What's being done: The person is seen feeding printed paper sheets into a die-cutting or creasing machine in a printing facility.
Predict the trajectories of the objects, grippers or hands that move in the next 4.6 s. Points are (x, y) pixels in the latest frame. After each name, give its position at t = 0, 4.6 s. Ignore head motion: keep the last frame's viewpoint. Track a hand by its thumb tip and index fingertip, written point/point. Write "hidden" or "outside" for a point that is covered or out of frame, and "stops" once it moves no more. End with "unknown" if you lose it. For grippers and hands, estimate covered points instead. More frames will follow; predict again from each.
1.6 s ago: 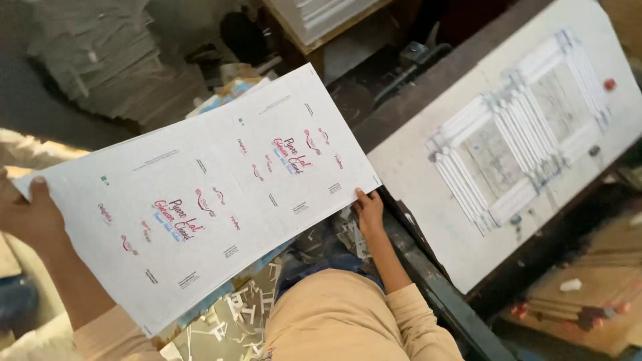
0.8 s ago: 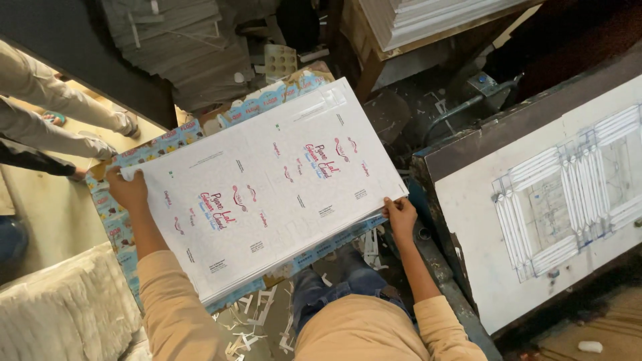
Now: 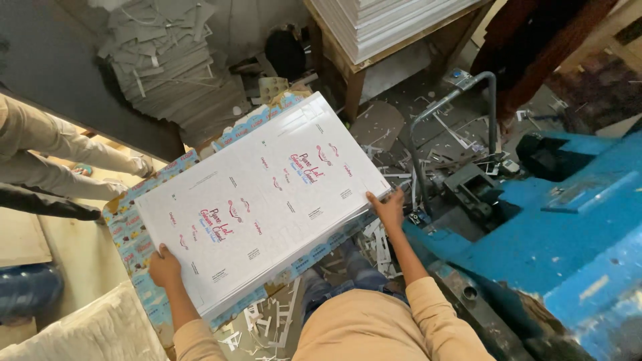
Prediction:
white printed sheet: (263, 201) (251, 179)
left hand: (161, 243)/(163, 255) (248, 226)/(245, 211)
right hand: (369, 193)/(398, 187) (431, 271)/(437, 288)

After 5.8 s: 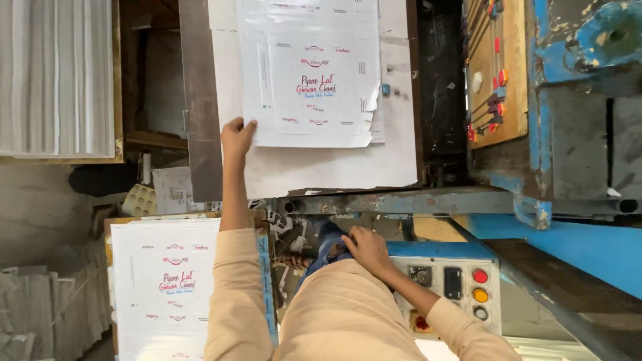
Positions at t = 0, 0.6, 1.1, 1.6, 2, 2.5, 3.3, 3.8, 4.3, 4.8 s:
white printed sheet with torn corner: (309, 55) (235, 211) (168, 350) (191, 335) (177, 360) (185, 297) (187, 300) (192, 288) (188, 293) (191, 293)
right hand: (344, 238)/(354, 240) (281, 202)/(269, 210) (223, 250)/(226, 248) (220, 253)/(224, 249) (176, 300)/(168, 289) (186, 294)/(177, 284) (192, 287)/(181, 282) (192, 287)/(179, 282) (196, 286)/(183, 282) (195, 287)/(185, 281)

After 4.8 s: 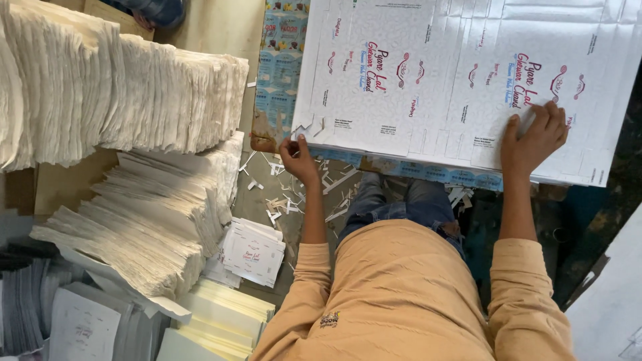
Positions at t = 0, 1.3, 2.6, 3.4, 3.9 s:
white printed sheet with torn corner: (456, 78) (456, 81) (442, 75) (442, 75) (462, 82)
left hand: (299, 137)/(294, 140) (310, 141)/(306, 140) outside (422, 189)/(424, 183) (324, 146)/(326, 144)
right hand: (517, 121)/(533, 111) (359, 128)/(362, 104) (537, 270)/(547, 259) (514, 221)/(516, 210) (437, 154)/(445, 134)

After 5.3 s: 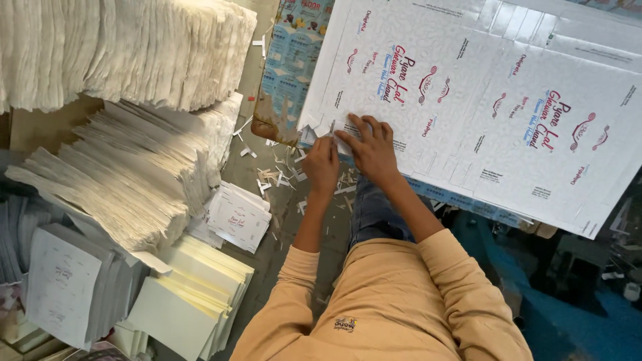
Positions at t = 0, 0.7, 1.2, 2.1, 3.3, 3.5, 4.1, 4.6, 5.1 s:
white printed sheet with torn corner: (476, 100) (508, 124) (627, 231) (627, 231) hidden hidden hidden hidden hidden
white printed sheet: hidden hidden hidden outside (470, 86) (475, 93) (475, 88) (464, 81) (483, 81)
left hand: (334, 143)/(331, 140) (368, 170)/(365, 156) outside outside outside outside (347, 33)/(318, 10) (334, 53)/(316, 43) (462, 131)/(468, 112)
right hand: (356, 146)/(339, 132) (385, 153)/(383, 139) (512, 284)/(518, 280) (541, 311)/(526, 283) (546, 214)/(544, 216) (557, 218)/(545, 220) (575, 215)/(565, 226) (547, 210)/(579, 196) (541, 199)/(568, 195)

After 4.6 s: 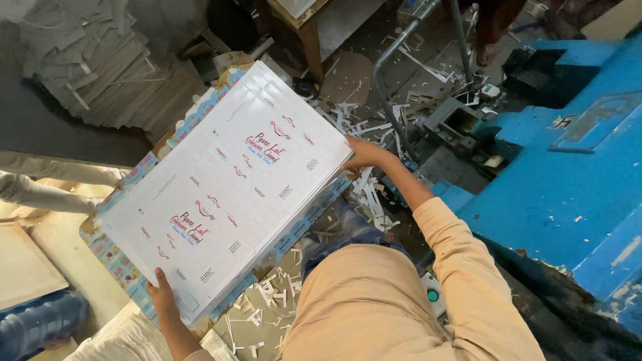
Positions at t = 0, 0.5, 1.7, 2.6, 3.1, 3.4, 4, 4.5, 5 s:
white printed sheet: hidden hidden (259, 143) (219, 184) (230, 177) (232, 176) (241, 186) (231, 171) (231, 171)
white printed sheet: hidden hidden (461, 125) (461, 125) (461, 125) hidden hidden hidden (595, 139)
left hand: (160, 267)/(154, 272) (227, 220)/(215, 212) (105, 180)/(100, 182) (130, 254)/(126, 260) (191, 279)/(163, 291) (213, 303)/(181, 304) (219, 305)/(192, 309) (328, 221)/(314, 198) (486, 148)/(475, 120)
right hand: (343, 164)/(346, 139) (341, 161)/(343, 145) (388, 150)/(380, 146) (346, 150)/(347, 135) (348, 162)/(348, 133) (353, 154)/(353, 128) (358, 164)/(356, 133) (381, 227)/(381, 220) (391, 249)/(392, 233)

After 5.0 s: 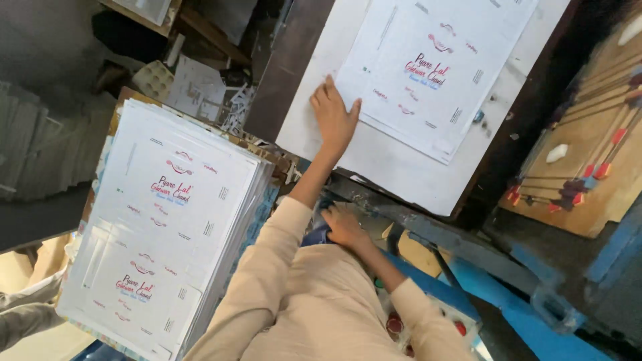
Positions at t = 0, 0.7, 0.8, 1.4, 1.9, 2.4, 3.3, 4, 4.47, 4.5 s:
white printed sheet: (436, 55) (174, 210) (154, 243) (168, 229) (183, 222) (187, 208) (162, 219) (162, 219) hidden hidden
white printed sheet: hidden (326, 30) (326, 30) (326, 30) (326, 30) hidden hidden (439, 11) (148, 204) (128, 216)
left hand: (356, 103)/(329, 80) outside outside (48, 323)/(17, 343) (134, 334)/(128, 357) (140, 328)/(138, 345) (206, 259)/(190, 250) (337, 75)/(331, 69) outside outside
right hand: (328, 231)/(325, 215) (286, 142)/(285, 138) (250, 160)/(251, 150) (216, 173)/(222, 163) (221, 180)/(233, 165) (230, 177)/(240, 162) (274, 210)/(279, 189) (355, 194)/(360, 179) (299, 142)/(294, 144) (288, 144)/(286, 144)

